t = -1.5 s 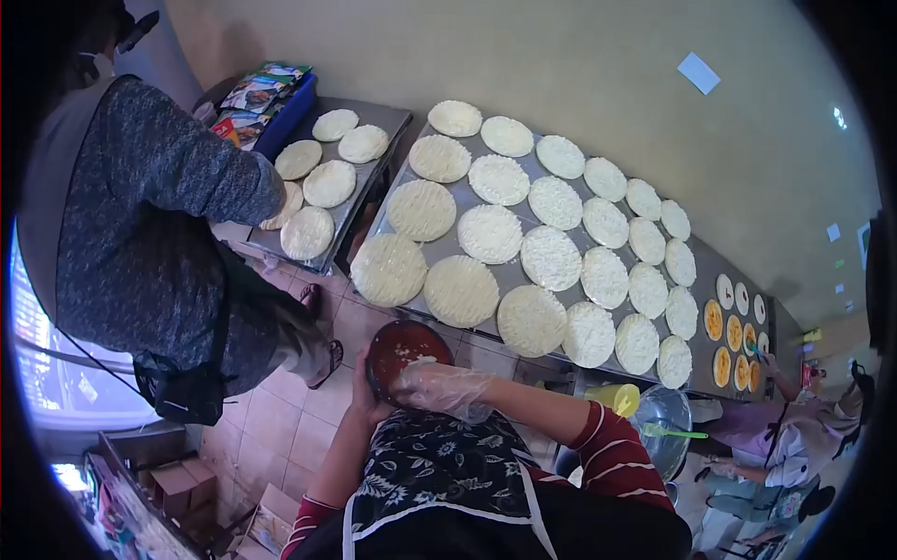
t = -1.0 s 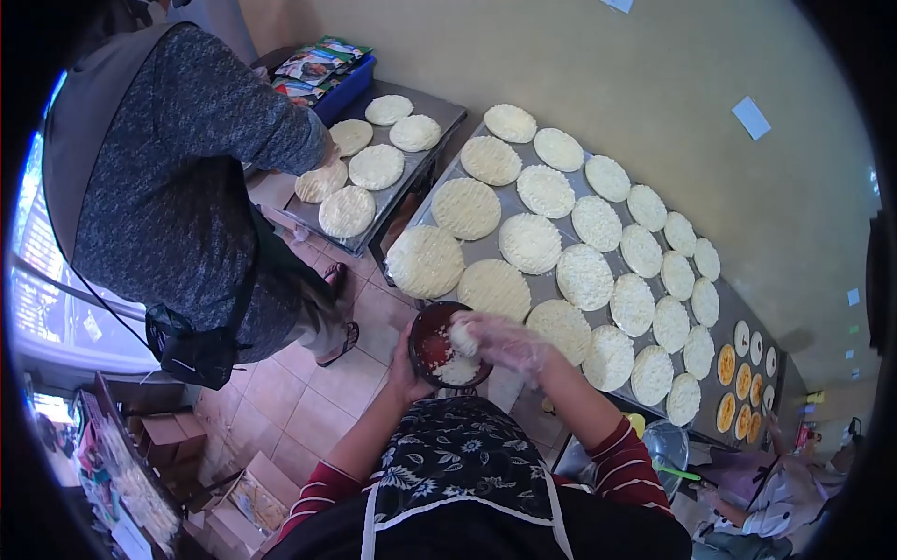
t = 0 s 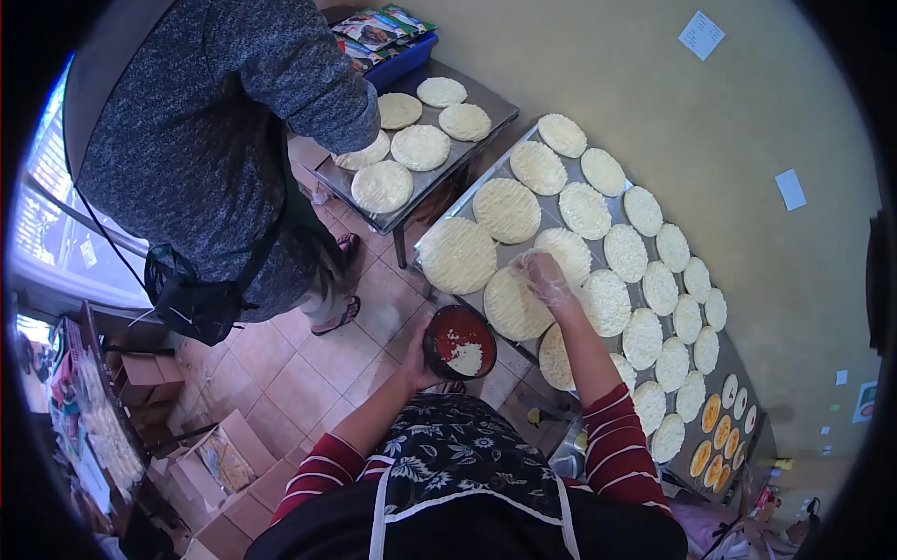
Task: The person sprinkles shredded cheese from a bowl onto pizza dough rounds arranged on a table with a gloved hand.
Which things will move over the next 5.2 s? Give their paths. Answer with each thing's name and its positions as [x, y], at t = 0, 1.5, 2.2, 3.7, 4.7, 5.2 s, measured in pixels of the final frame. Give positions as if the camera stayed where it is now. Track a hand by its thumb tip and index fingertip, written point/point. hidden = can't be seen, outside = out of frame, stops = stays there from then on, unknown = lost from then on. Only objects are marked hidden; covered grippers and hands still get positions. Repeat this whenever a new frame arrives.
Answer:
black bowl with red interior: [460, 344] [468, 348] [462, 363] [477, 359] [467, 357] [468, 356]
left hand: [429, 318]/[464, 321] [438, 319]/[474, 326] [438, 333]/[472, 342] [446, 335]/[485, 341] [434, 335]/[472, 338] [434, 335]/[474, 339]
right hand: [518, 266]/[515, 263] [515, 324]/[515, 323] [455, 374]/[445, 364] [544, 316]/[542, 314] [533, 298]/[533, 294] [527, 313]/[521, 310]

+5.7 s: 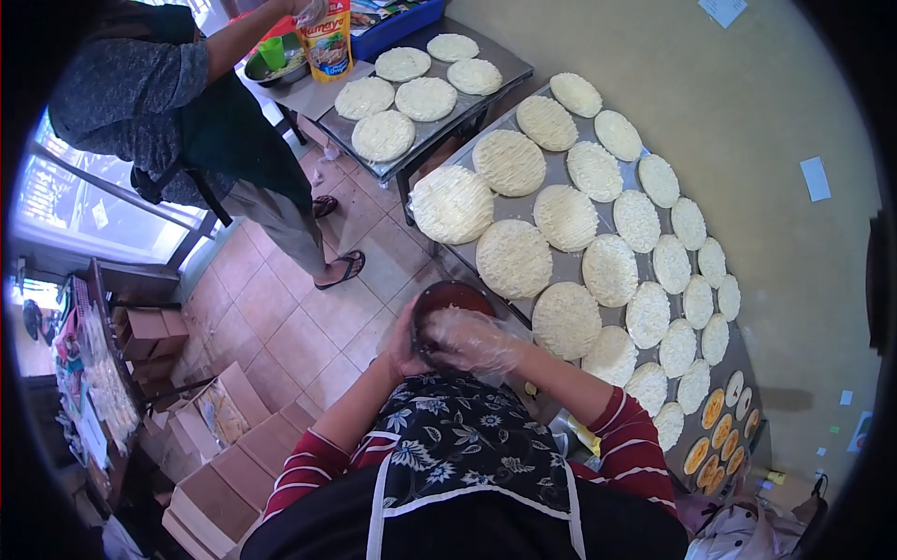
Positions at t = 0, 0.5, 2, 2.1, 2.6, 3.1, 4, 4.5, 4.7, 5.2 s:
black bowl with red interior: [453, 322] [453, 300] [478, 156] [476, 154] [477, 152] [490, 159] [520, 195] [523, 177] [523, 179] [540, 181]
left hand: [419, 295]/[458, 299] [412, 271]/[457, 278] [445, 123]/[490, 144] [443, 120]/[489, 141] [440, 121]/[488, 137] [454, 127]/[502, 146] [499, 150]/[526, 173] [508, 134]/[529, 157] [508, 137]/[528, 158] [530, 145]/[548, 172]
right hand: [439, 354]/[436, 341] [442, 347]/[433, 328] [566, 187]/[561, 188] [558, 189]/[557, 190] [553, 214]/[556, 213] [573, 235]/[576, 230] [514, 225]/[505, 211] [522, 212]/[516, 200] [513, 210]/[505, 200] [550, 170]/[542, 159]

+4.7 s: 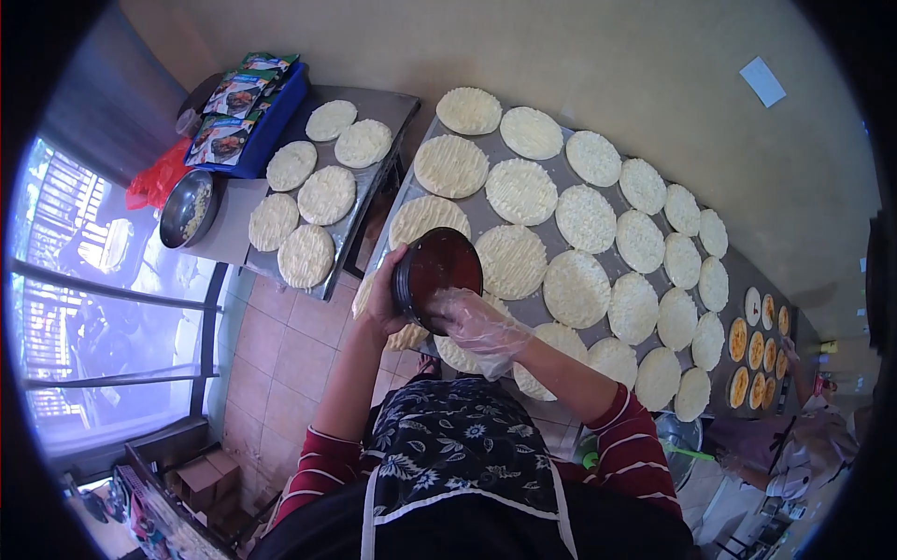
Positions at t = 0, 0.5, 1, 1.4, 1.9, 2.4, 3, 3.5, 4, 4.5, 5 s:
black bowl with red interior: [437, 280] [459, 265] [426, 251] [419, 253] [411, 256] [402, 259] [567, 441] [521, 524] [514, 535] [575, 493] [585, 501]
black and red bowl full of shredded cheese: hidden hidden hidden hidden hidden hidden [589, 496] [589, 496] [576, 493] [544, 472] [536, 460]
left hand: [402, 246]/[434, 250] [430, 235]/[464, 247] [380, 231]/[428, 226] unknown
right hand: [440, 322]/[428, 314] [457, 269]/[446, 254] [526, 237]/[522, 234] [530, 239]/[532, 238] [529, 253]/[534, 257] [514, 258]/[514, 254] [594, 441]/[594, 429] [521, 535]/[522, 533] [517, 544]/[514, 543] [573, 503]/[570, 504] [535, 483]/[554, 466]

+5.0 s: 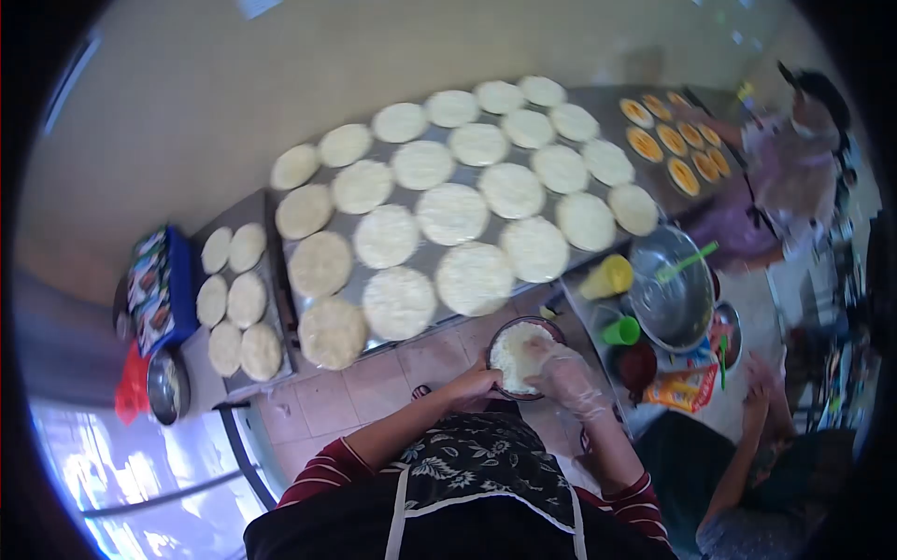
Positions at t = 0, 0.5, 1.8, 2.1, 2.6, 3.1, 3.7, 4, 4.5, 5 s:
black and red bowl full of shredded cheese: [526, 357] [354, 338] [269, 290] [268, 287] [273, 275] [274, 288] [245, 334] [245, 348] [258, 370] [276, 387]
left hand: [505, 379]/[497, 349] [347, 369]/[347, 340] [272, 319]/[286, 306] [273, 318]/[285, 306] [276, 306]/[289, 295] [264, 318]/[281, 307] [237, 361]/[250, 340] [238, 375]/[251, 352] [250, 396]/[267, 381] [271, 411]/[280, 393]
right hand: [532, 373]/[531, 344] [356, 333]/[345, 322] [365, 225]/[363, 222] [364, 217]/[364, 214] [388, 215]/[389, 212] [279, 291]/[277, 278] [238, 353]/[240, 347] [233, 355]/[226, 347] [253, 379]/[257, 376] [325, 311]/[327, 305]

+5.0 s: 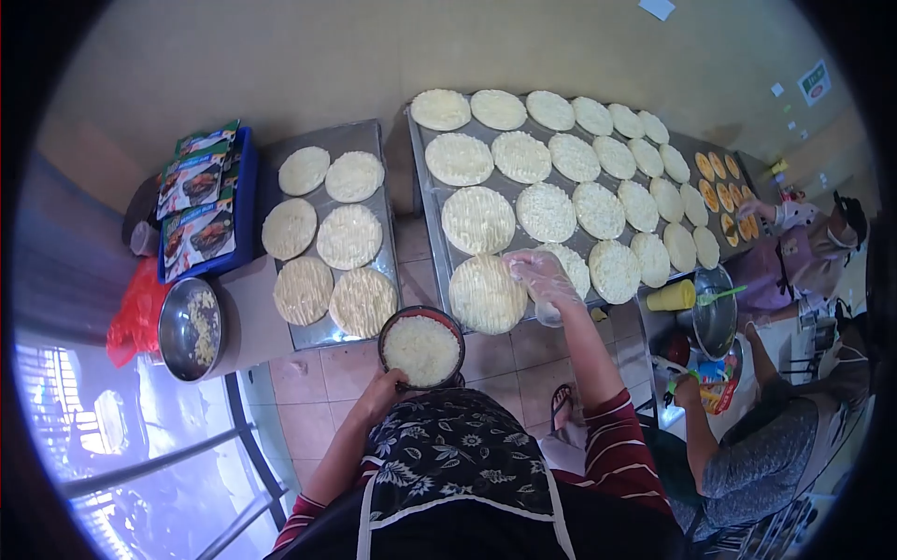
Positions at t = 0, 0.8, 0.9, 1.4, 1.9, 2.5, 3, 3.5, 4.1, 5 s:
black and red bowl full of shredded cheese: [422, 349] [426, 340] [428, 340] [431, 350] [433, 358] [439, 366] [453, 344] [421, 357] [397, 335] [384, 276]
left hand: [406, 378]/[408, 356] [410, 365]/[402, 349] [412, 365]/[404, 349] [415, 375]/[406, 355] [419, 384]/[413, 361] [421, 401]/[415, 374] [434, 376]/[436, 359] [408, 388]/[415, 371] [385, 369]/[395, 351] [359, 297]/[370, 277]
right hand: [513, 270]/[507, 264] [466, 277]/[467, 281] [463, 283]/[464, 285] [472, 310]/[468, 311] [502, 315]/[498, 317] [441, 395]/[427, 382] [485, 318]/[477, 305] [494, 280]/[492, 276] [503, 293]/[500, 287] [521, 281]/[523, 280]

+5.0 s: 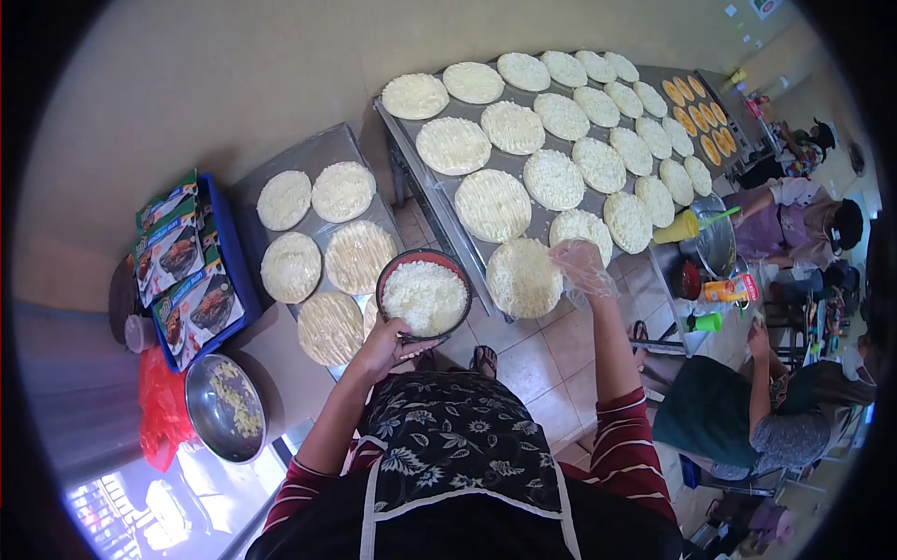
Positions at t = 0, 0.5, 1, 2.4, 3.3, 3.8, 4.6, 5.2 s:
black and red bowl full of shredded cheese: [423, 295] [421, 287] [435, 272] [430, 247] [437, 258] [438, 256] [435, 251] [438, 248]
left hand: [408, 327]/[406, 299] [403, 320]/[403, 289] [414, 302]/[421, 277] [418, 273]/[406, 259] [427, 285]/[409, 267] [428, 285]/[417, 263] [419, 281]/[429, 266] [424, 279]/[429, 256]
right hand: [554, 258]/[554, 256] [559, 281]/[557, 277] [432, 295]/[422, 277] [480, 182]/[478, 180] [497, 221]/[490, 221] [519, 204]/[521, 207] [439, 271]/[433, 265] [482, 212]/[472, 205]

